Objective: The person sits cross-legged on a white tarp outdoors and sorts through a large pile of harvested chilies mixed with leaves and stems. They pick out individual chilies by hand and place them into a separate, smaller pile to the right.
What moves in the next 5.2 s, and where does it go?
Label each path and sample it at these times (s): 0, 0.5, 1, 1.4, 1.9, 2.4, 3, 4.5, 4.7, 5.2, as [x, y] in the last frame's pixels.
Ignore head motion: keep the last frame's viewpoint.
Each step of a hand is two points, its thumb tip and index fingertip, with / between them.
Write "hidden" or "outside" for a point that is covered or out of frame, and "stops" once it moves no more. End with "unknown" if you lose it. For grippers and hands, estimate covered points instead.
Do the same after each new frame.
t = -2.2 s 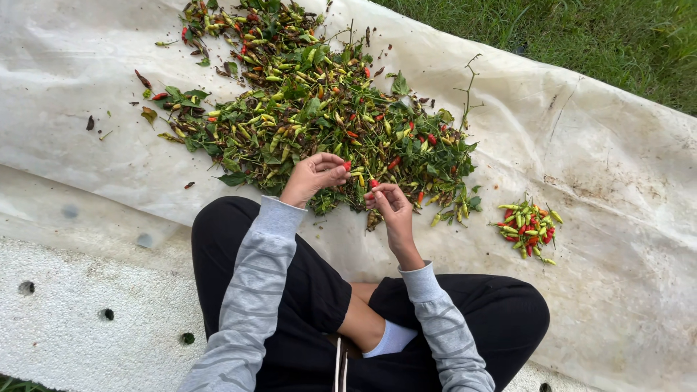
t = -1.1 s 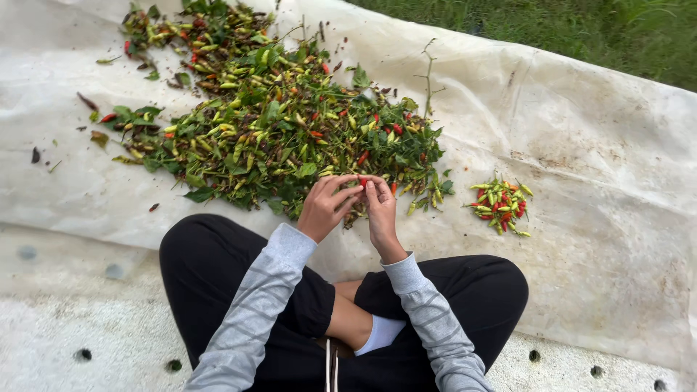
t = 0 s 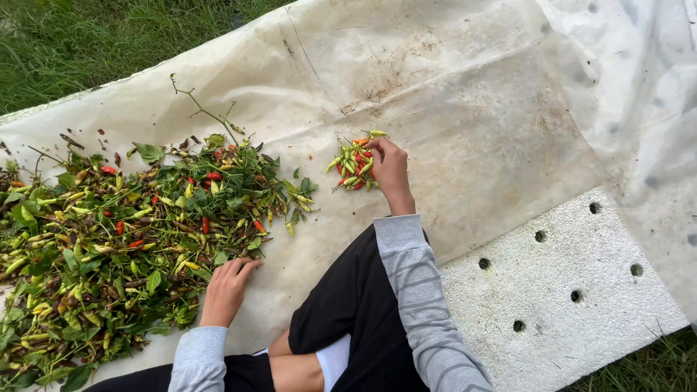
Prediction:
green leaf sprig: hidden hidden hidden hidden hidden hidden hidden [84, 287] [123, 280] [102, 270]
left hand: [241, 276]/[258, 262] [237, 272]/[247, 263] [189, 269]/[197, 258] [128, 281]/[118, 267] [81, 316]/[50, 301] [47, 318]/[18, 316] [104, 294]/[78, 278] [86, 297]/[89, 284] [123, 289]/[123, 283] [77, 286]/[68, 280]
right hand: [375, 150]/[366, 147] [368, 164]/[360, 153] [344, 168]/[340, 157] [149, 275]/[98, 266] [103, 288]/[84, 283] [129, 262]/[112, 261] [20, 257]/[8, 257] [72, 304]/[75, 301] [118, 301]/[120, 302] [102, 274]/[105, 278]

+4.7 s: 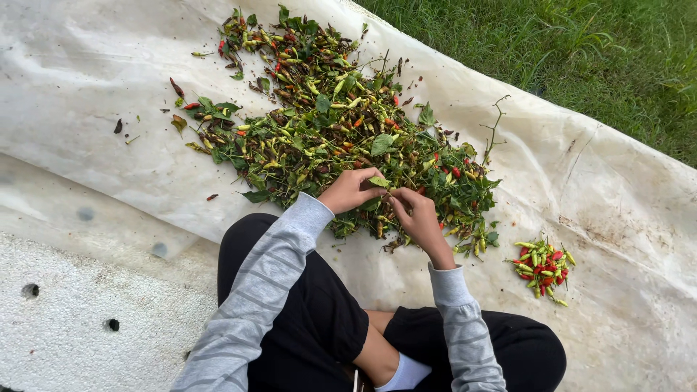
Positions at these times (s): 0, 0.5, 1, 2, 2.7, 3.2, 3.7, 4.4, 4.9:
green leaf sprig: [379, 182] [369, 162] [368, 162] [375, 151] hidden hidden hidden hidden hidden
handful of green chilies: hidden hidden hidden hidden [290, 92] [335, 72] [319, 87] [298, 108] [295, 107]
left hand: [384, 190]/[383, 185] [362, 159]/[371, 154] [354, 157]/[362, 154] [375, 173]/[372, 141] [360, 171]/[359, 143] [356, 148]/[336, 115] [346, 178]/[332, 153] [353, 166]/[329, 139] [349, 176]/[337, 152]
right hand: [390, 197]/[386, 198] [380, 168]/[374, 170] [380, 170]/[371, 149] [244, 133]/[244, 124] [290, 78]/[278, 78] [338, 66]/[330, 62] [280, 133]/[282, 128] [294, 101]/[287, 102] [286, 125]/[286, 113]

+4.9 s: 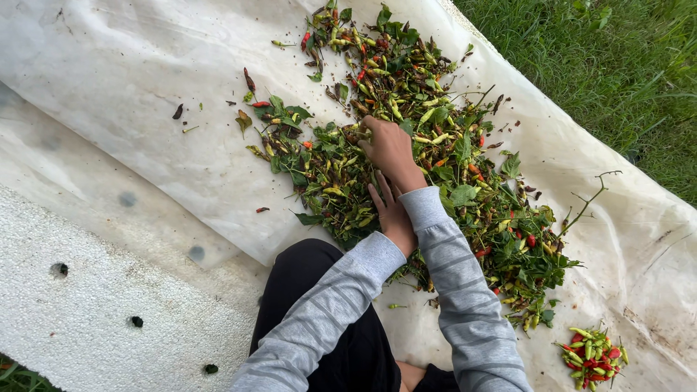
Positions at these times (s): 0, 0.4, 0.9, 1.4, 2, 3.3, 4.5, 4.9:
handful of green chilies: [384, 136] [381, 135] [378, 134] [389, 137] [403, 141] hidden hidden [419, 163]
left hand: [417, 219]/[409, 187] [406, 214]/[404, 188] [420, 207]/[407, 180] [416, 222]/[410, 188] [430, 213]/[408, 178] [396, 221]/[380, 187] [407, 225]/[382, 182] [408, 207]/[382, 181]
right hand: [360, 145]/[364, 132] [341, 155]/[341, 146] [371, 118]/[368, 125] [351, 150]/[348, 143] [405, 143]/[395, 139] [345, 154]/[348, 152] [364, 133]/[367, 133] [410, 154]/[409, 161]

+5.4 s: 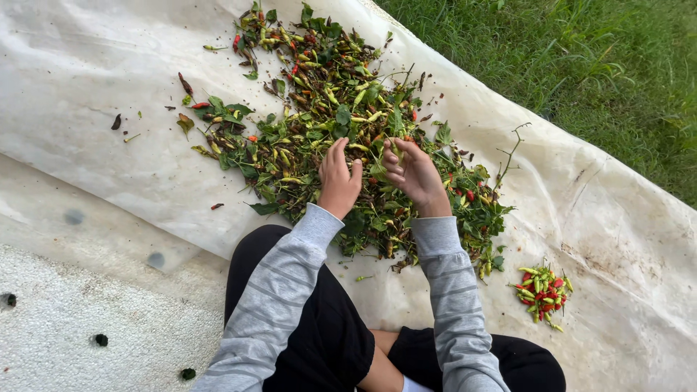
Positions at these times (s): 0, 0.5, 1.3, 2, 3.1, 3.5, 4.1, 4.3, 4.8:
handful of green chilies: [393, 151] [441, 219] [487, 276] [542, 296] [556, 303] hidden hidden hidden hidden
left hand: [357, 161]/[349, 138] [382, 214]/[381, 206] [396, 217]/[404, 212] [498, 278]/[493, 274] [466, 275]/[469, 285] [468, 281]/[471, 289] [403, 252]/[425, 245] [409, 255]/[418, 242] [414, 244]/[423, 240]
right hand: [395, 141]/[385, 143] [447, 219]/[438, 210] [495, 271]/[487, 268] [562, 292]/[551, 290] [610, 313]/[585, 301] [623, 318]/[605, 300] [558, 290]/[564, 285] [469, 264]/[473, 261] [465, 261]/[467, 253]

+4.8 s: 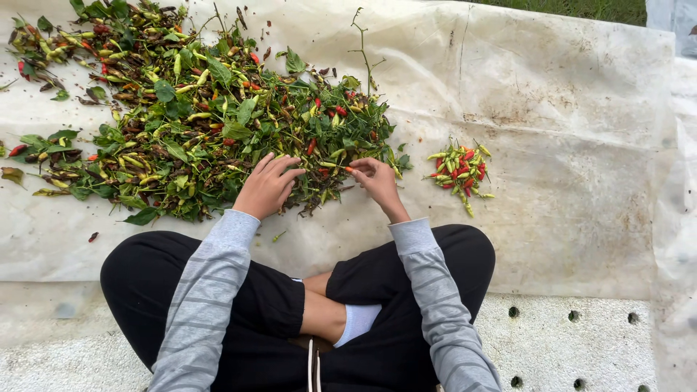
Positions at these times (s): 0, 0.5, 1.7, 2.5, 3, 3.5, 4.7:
left hand: [293, 180]/[301, 173] [316, 183]/[319, 164] [279, 161]/[269, 165] [241, 154]/[236, 123] [203, 149]/[211, 116] [243, 169]/[246, 161] [232, 159]/[235, 156]
right hand: [352, 173]/[352, 164] [344, 177]/[340, 167] [363, 172]/[356, 172] [338, 175]/[326, 166] [333, 177]/[322, 169] [337, 175]/[325, 169] [305, 167]/[296, 163]

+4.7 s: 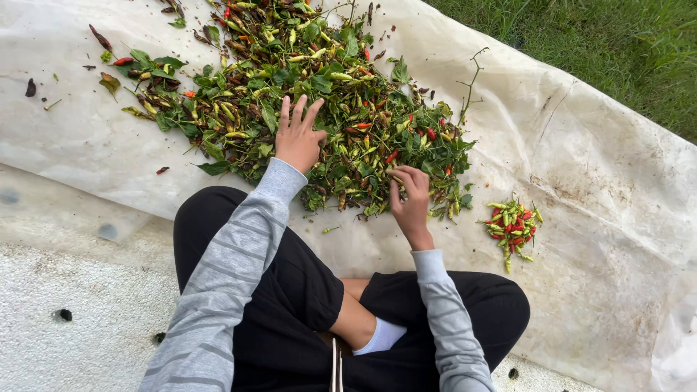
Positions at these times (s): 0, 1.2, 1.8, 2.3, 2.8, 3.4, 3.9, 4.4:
plump pale green chili: hidden hidden [375, 166] [371, 181] [389, 179] [393, 186] [393, 187] hidden
slender yellow-green chili: hidden hidden hidden hidden hidden [361, 134] [387, 162] [410, 174]
left hand: [318, 145]/[322, 143] [321, 139]/[318, 139] [372, 164]/[364, 163] [372, 175]/[359, 181] [338, 154]/[336, 145] [357, 124]/[356, 125] [386, 156]/[391, 151] [352, 128]/[356, 119]
right hand: [393, 180]/[386, 173] [337, 146]/[340, 141] [397, 175]/[397, 178] [369, 186]/[372, 176] [391, 176]/[386, 171] [395, 177]/[389, 170] [398, 170]/[386, 168] [420, 168]/[410, 168]

